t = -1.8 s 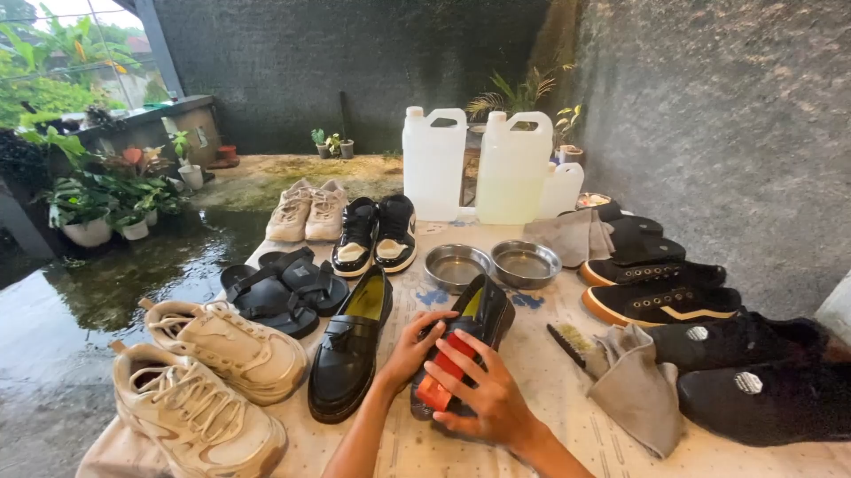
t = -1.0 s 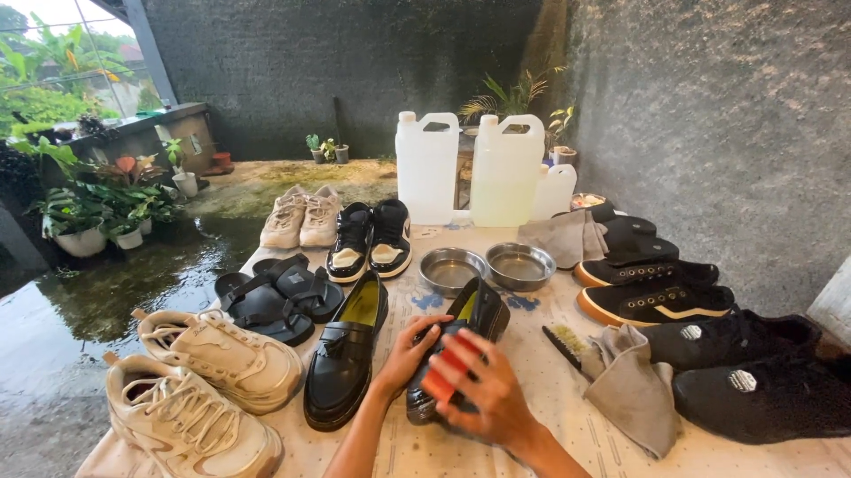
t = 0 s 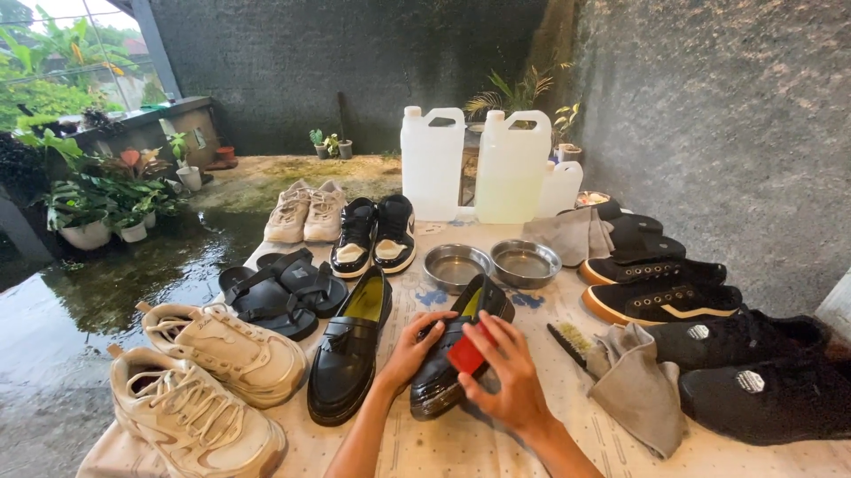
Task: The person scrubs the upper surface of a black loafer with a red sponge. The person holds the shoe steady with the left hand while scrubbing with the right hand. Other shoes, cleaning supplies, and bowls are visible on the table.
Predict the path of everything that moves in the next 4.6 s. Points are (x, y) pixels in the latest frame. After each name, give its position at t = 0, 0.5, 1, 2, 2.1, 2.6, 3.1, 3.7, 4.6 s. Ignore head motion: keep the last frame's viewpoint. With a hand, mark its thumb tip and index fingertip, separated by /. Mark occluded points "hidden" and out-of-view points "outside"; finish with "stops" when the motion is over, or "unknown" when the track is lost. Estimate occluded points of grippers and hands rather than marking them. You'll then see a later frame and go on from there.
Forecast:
black leather loafer: (460, 345) (460, 345) (463, 344) (460, 350) (460, 348) (460, 347) (458, 345) (466, 368) (465, 367)
red sponge: (473, 348) (465, 357) (457, 369) (486, 373) (484, 376) (471, 394) (492, 364) (500, 378) (496, 364)
left hand: (442, 325)/(457, 317) (442, 324)/(457, 317) (445, 325)/(460, 317) (457, 328)/(465, 317) (456, 328)/(464, 316) (453, 328)/(461, 317) (443, 325)/(454, 316) (451, 336)/(468, 335) (450, 337)/(467, 334)
right hand: (460, 373)/(467, 327) (452, 382)/(458, 335) (443, 405)/(442, 350) (473, 397)/(481, 352) (470, 402)/(478, 356) (457, 426)/(459, 373) (476, 388)/(482, 344) (485, 412)/(494, 357) (475, 391)/(486, 343)

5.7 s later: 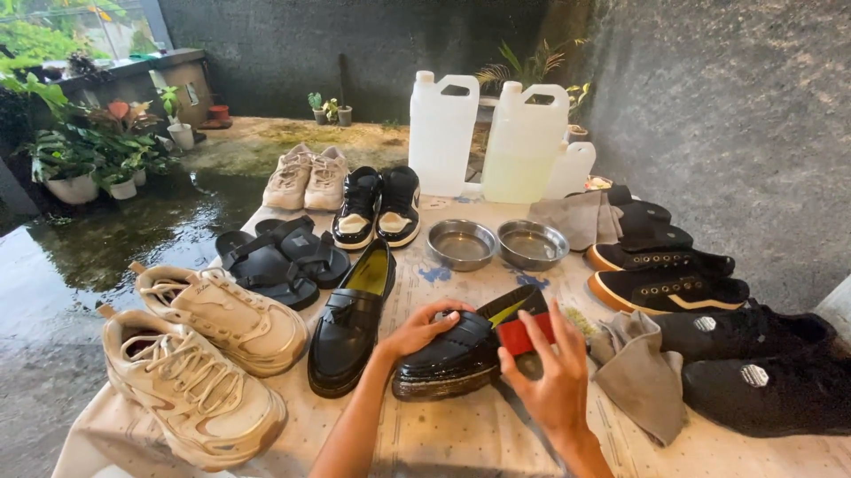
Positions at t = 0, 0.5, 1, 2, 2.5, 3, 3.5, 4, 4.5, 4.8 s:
red sponge: (525, 333) (500, 356) (523, 342) (484, 347) (512, 329) (483, 339) (505, 333) (488, 330) (494, 329) (496, 330)
right hand: (502, 351)/(525, 311) (477, 380)/(497, 332) (498, 357)/(522, 323) (455, 366)/(477, 318) (483, 344)/(510, 306) (458, 363)/(472, 314) (478, 353)/(496, 309) (462, 356)/(474, 310) (471, 350)/(480, 308) (475, 351)/(480, 311)

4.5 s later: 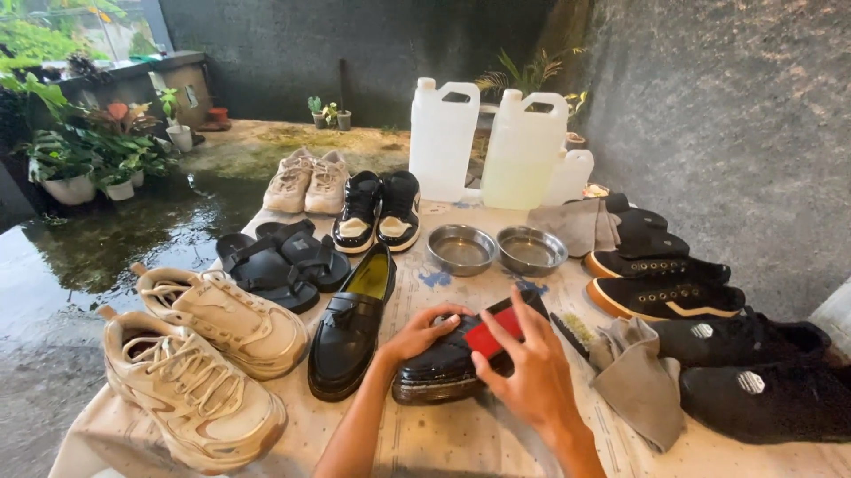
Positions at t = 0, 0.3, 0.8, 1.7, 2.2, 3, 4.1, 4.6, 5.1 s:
red sponge: (496, 332) (497, 333) (471, 346) (501, 342) (507, 346) (506, 340) (475, 348) (495, 345) (493, 344)
right hand: (473, 353)/(482, 311) (477, 354)/(482, 314) (457, 376)/(455, 330) (474, 367)/(498, 319) (482, 365)/(513, 325) (479, 363)/(506, 316) (450, 380)/(473, 329) (467, 360)/(498, 325) (462, 360)/(499, 323)

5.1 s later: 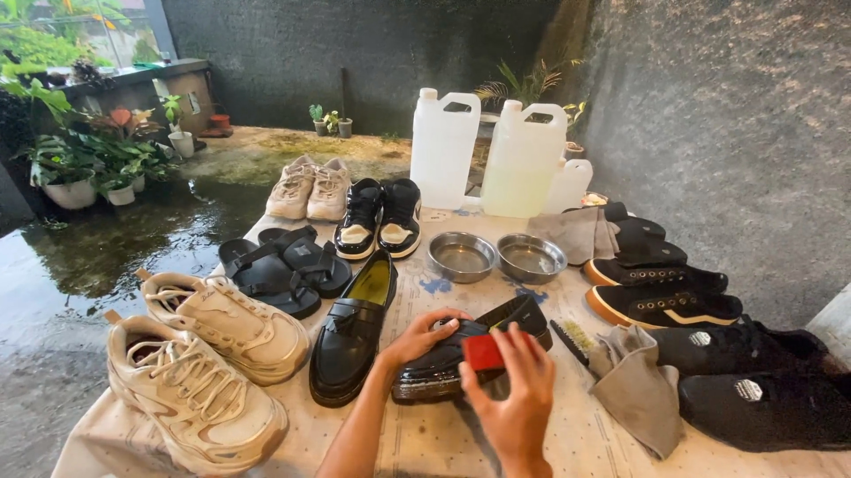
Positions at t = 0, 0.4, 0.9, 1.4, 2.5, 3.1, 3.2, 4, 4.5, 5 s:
red sponge: (493, 351) (493, 347) (467, 360) (453, 362) (451, 364) (498, 357) (494, 359) (499, 346) (516, 345) (502, 344)
right hand: (463, 366)/(499, 330) (470, 363)/(504, 325) (440, 386)/(465, 337) (419, 390)/(453, 340) (422, 391)/(449, 342) (477, 378)/(508, 334) (474, 382)/(505, 337) (477, 365)/(508, 324) (493, 364)/(518, 329) (481, 369)/(504, 324)

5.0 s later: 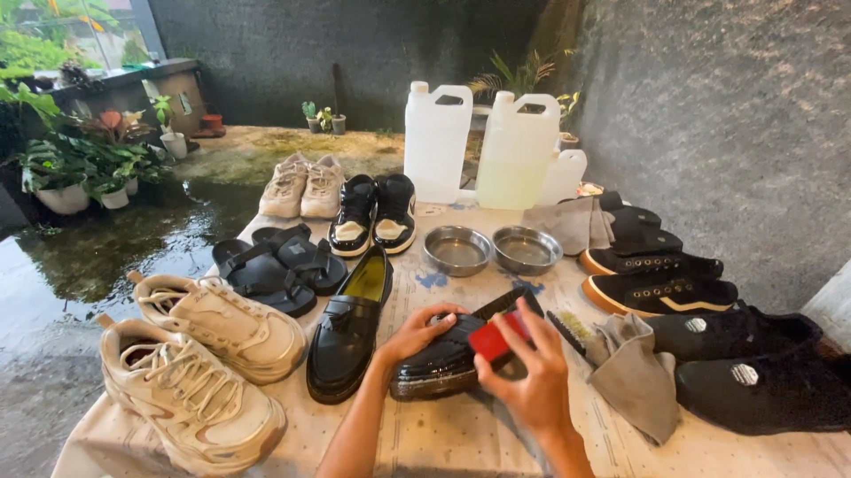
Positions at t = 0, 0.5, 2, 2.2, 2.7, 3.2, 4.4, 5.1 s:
red sponge: (497, 336) (493, 336) (511, 339) (521, 339) (522, 337) (503, 345) (508, 334) (489, 339)
right hand: (477, 362)/(499, 316) (473, 358)/(499, 315) (488, 356)/(517, 317) (500, 353)/(528, 319) (497, 355)/(526, 317) (483, 370)/(504, 324) (486, 351)/(505, 320) (466, 365)/(489, 324)

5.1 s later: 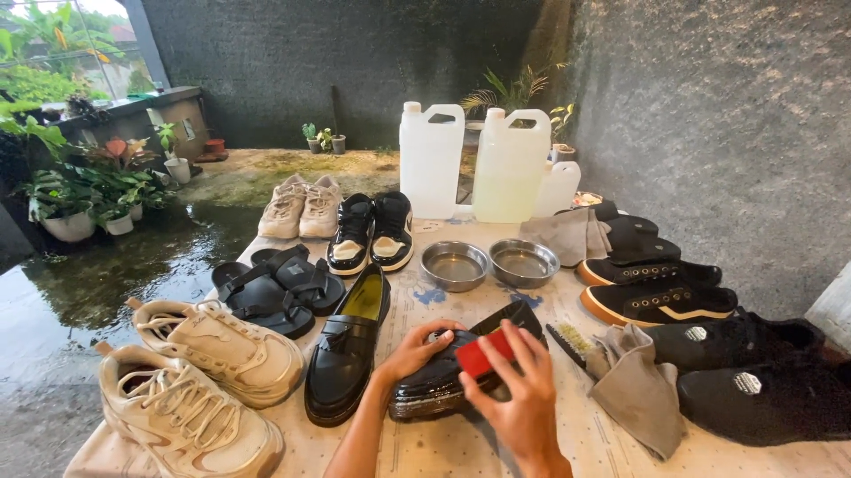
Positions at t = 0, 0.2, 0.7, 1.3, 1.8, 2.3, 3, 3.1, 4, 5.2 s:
red sponge: (485, 353) (459, 364) (449, 370) (486, 359) (469, 373) (443, 382) (477, 362) (468, 366) (482, 359) (498, 360)
left hand: (451, 335)/(465, 333) (450, 337)/(464, 332) (451, 336)/(464, 334) (452, 334)/(464, 331) (451, 334)/(463, 332) (451, 335)/(462, 331) (452, 334)/(464, 330) (452, 334)/(464, 331) (451, 335)/(463, 331) (455, 354)/(468, 334)
right hand: (463, 380)/(484, 339) (436, 393)/(454, 345) (424, 400)/(444, 354) (463, 380)/(482, 339) (441, 395)/(470, 348) (418, 409)/(434, 363) (448, 381)/(478, 340) (440, 388)/(467, 344) (457, 382)/(482, 339) (473, 380)/(498, 340)

